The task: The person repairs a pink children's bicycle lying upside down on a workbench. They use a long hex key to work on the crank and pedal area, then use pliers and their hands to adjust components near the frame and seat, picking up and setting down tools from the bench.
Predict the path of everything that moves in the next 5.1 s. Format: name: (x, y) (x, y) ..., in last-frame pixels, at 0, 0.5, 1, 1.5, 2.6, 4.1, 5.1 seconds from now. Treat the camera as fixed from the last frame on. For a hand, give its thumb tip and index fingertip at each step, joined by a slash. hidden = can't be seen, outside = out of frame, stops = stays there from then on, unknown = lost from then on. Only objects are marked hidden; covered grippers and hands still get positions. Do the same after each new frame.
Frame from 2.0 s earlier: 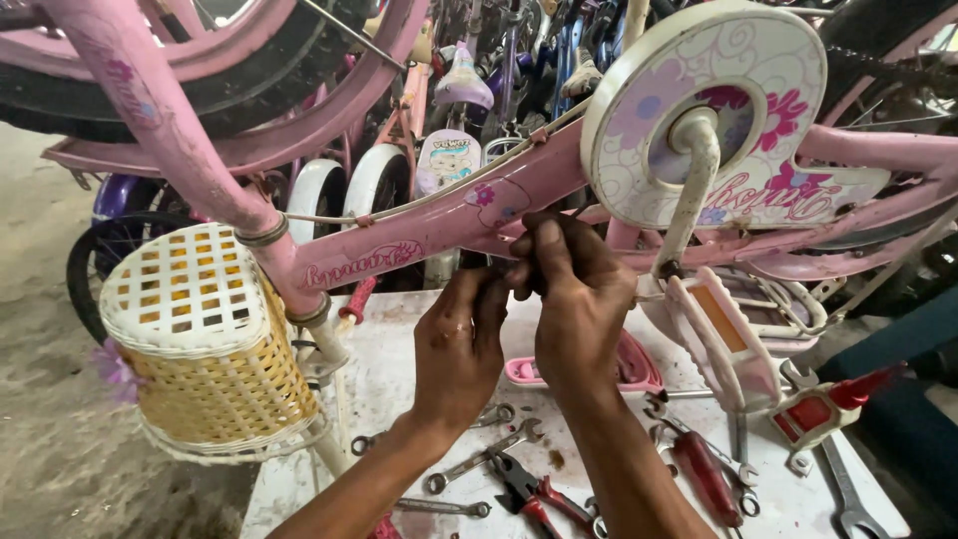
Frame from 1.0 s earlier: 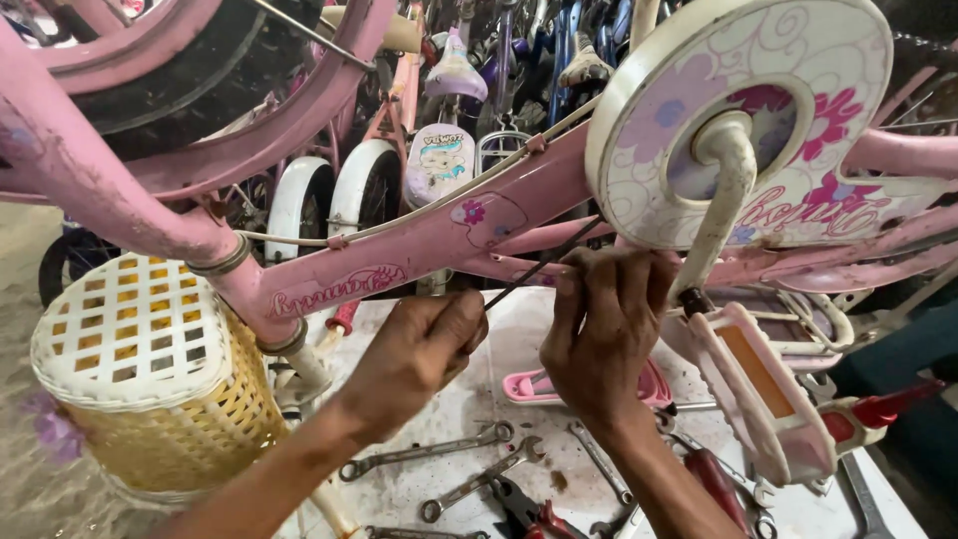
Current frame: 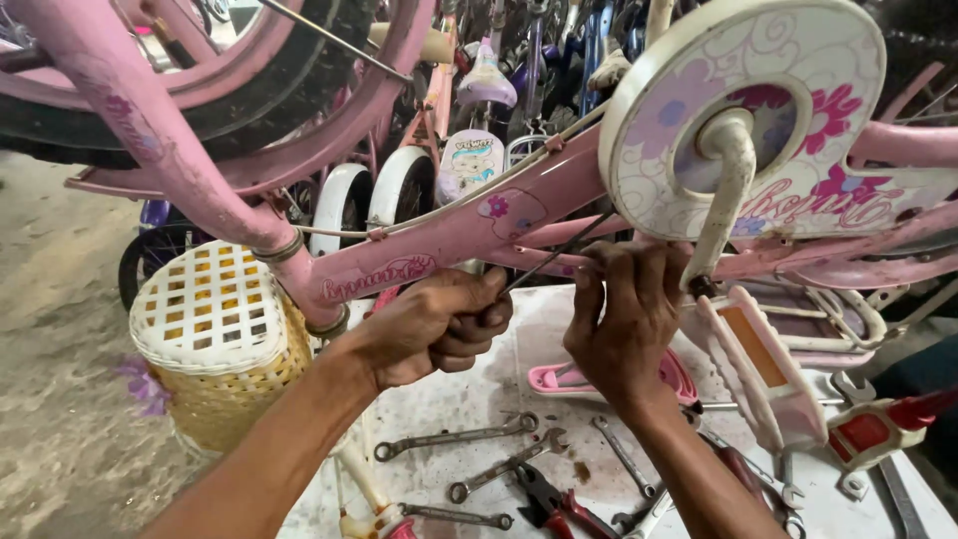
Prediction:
thin long-shaft screwdriver: (531, 271) (525, 260) (525, 268) (528, 264) (535, 267) (521, 276) (509, 290)
left hand: (490, 265)/(481, 318) (495, 282)/(492, 274) (493, 275)/(492, 320) (488, 285)/(487, 281) (485, 283)/(488, 296) (498, 311)/(502, 307) (475, 284)/(494, 323)
right hand: (587, 262)/(590, 252) (582, 267)/(586, 247) (585, 272)/(583, 254) (584, 272)/(586, 253) (580, 271)/(583, 259) (575, 274)/(576, 259) (563, 278)/(564, 264)

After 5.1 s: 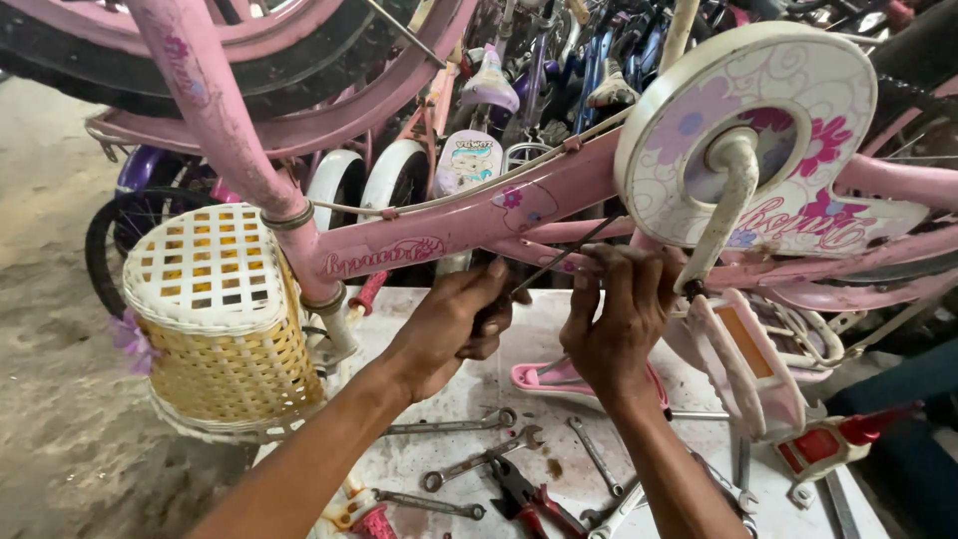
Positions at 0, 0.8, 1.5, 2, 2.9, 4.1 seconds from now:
thin long-shaft screwdriver: (536, 274) (507, 268) (516, 274) (507, 269) (517, 277) (512, 298)
left hand: (503, 265)/(517, 305) (485, 256)/(506, 293) (481, 275)/(489, 292) (457, 258)/(479, 296) (487, 294)/(490, 303) (482, 300)/(490, 320)
right hand: (585, 269)/(588, 255) (575, 227)/(555, 215) (588, 221)/(573, 208) (606, 219)/(591, 201) (615, 217)/(599, 199) (586, 246)/(569, 234)

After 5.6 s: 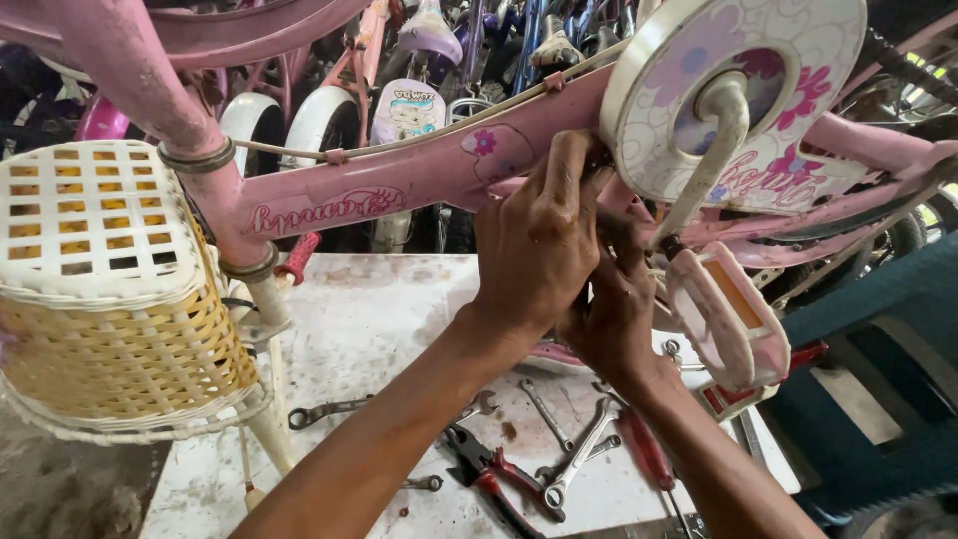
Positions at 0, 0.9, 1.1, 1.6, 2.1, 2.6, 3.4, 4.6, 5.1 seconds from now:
thin long-shaft screwdriver: (587, 292) hidden hidden hidden (569, 424) (574, 431) (583, 431) stops
oil bottle with red nozzle: (741, 392) (741, 392) (741, 392) (741, 392) (741, 392) (741, 392) (751, 384) (604, 442) (595, 438)
left hand: (600, 170)/(592, 158) (599, 164)/(593, 162) (604, 173)/(593, 172) (514, 390)/(502, 386) (478, 406)/(474, 396) (477, 416)/(478, 410) (498, 417)/(504, 411) (502, 416)/(517, 408) (505, 420)/(518, 415)
right hand: (549, 272)/(572, 222) (540, 277)/(563, 230) (547, 269)/(577, 214) (590, 331)/(582, 317) (565, 444)/(537, 417) (554, 453)/(520, 412) (749, 388)/(763, 375) (610, 481)/(580, 405) (597, 472)/(568, 403)

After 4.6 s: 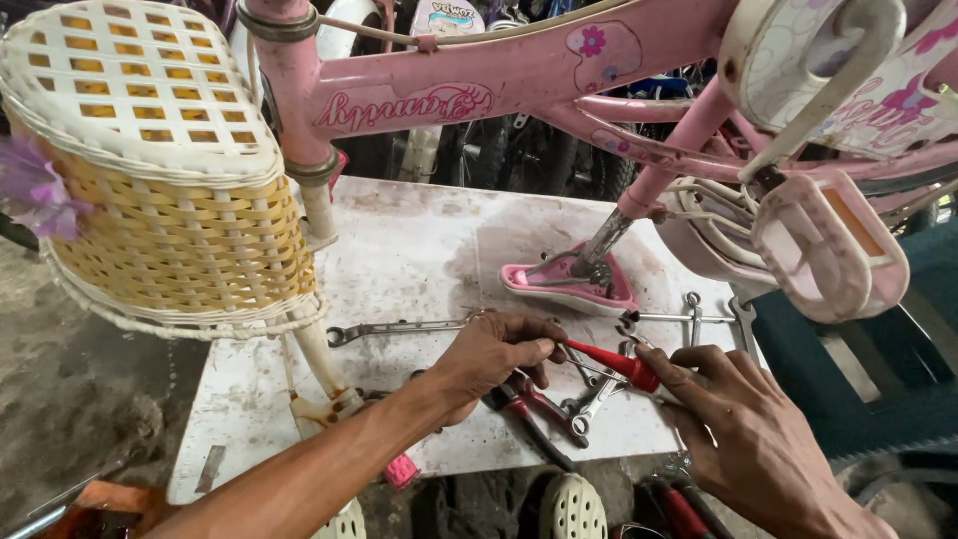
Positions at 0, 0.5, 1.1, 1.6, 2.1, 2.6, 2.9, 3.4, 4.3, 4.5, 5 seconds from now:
oil bottle with red nozzle: (659, 377) (650, 372) (654, 370) (655, 367) (654, 365) (654, 363) (654, 362) (656, 360) (658, 363) (662, 369) (805, 380)
right hand: (660, 414)/(636, 341) (648, 405)/(625, 338) (658, 413)/(634, 341) (690, 415)/(635, 342) (691, 413)/(634, 339) (699, 413)/(636, 339) (699, 411)/(637, 338) (677, 408)/(633, 335) (676, 407)/(634, 338) (663, 397)/(638, 335) (802, 392)/(814, 351)

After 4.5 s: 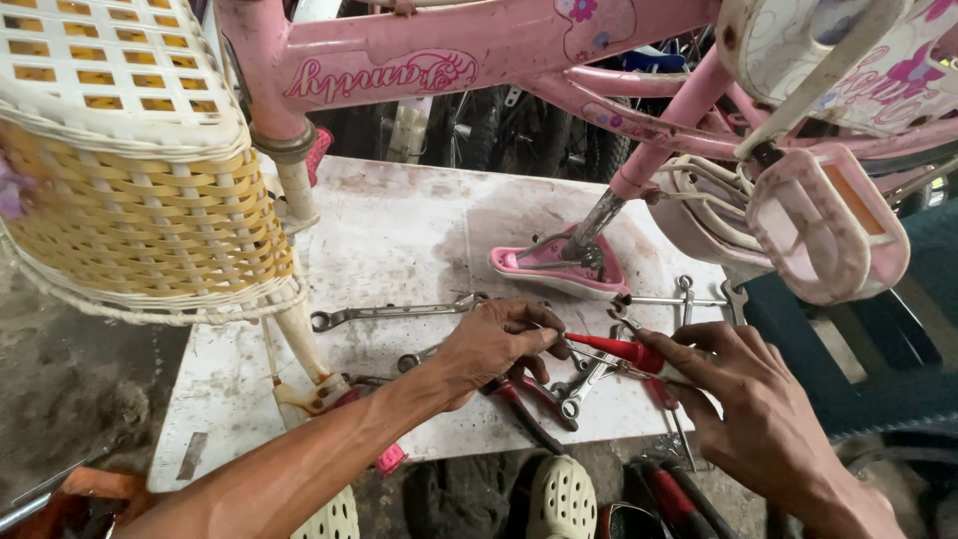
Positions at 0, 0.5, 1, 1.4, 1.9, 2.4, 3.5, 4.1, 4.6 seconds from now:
thin long-shaft screwdriver: (614, 367) (614, 367) (614, 367) (614, 367) (614, 367) (624, 375) (609, 191) (587, 193) (581, 198)
oil bottle with red nozzle: (665, 361) (809, 373) (753, 332) (742, 329) stops
left hand: (552, 339)/(559, 337) (559, 338)/(560, 338) (562, 344)/(575, 341) (564, 351)/(579, 346) (567, 349)/(572, 345) (550, 340)/(550, 333) outside (687, 33)/(708, 39) (679, 43)/(700, 43)
right hand: (665, 390)/(640, 326) (808, 384)/(821, 342) (761, 331)/(793, 325) (754, 332)/(785, 325) (763, 332)/(790, 323) (669, 394)/(661, 361) (579, 249)/(570, 210) (557, 258)/(550, 219) (559, 254)/(553, 217)

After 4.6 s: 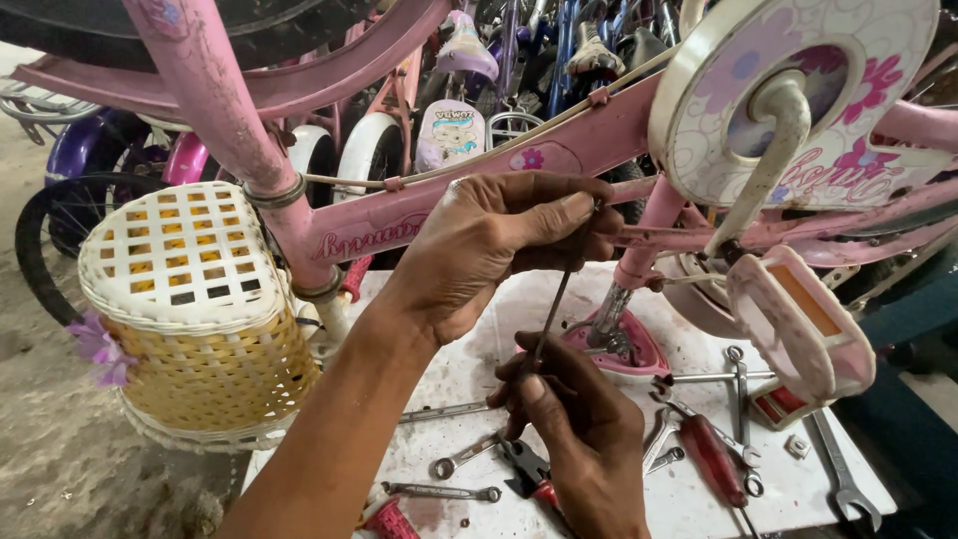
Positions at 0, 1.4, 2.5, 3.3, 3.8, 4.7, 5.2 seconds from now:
left hand: (581, 207)/(606, 197) (635, 209)/(646, 214) (644, 177)/(640, 173) (610, 176)/(594, 171) (593, 169)/(590, 175) (606, 165)/(599, 175) (618, 162)/(599, 160)
right hand: (526, 381)/(522, 340) (540, 356)/(527, 323) (526, 345)/(511, 310) (810, 338)/(795, 305) (863, 365)/(849, 322) (803, 356)/(788, 293) unknown

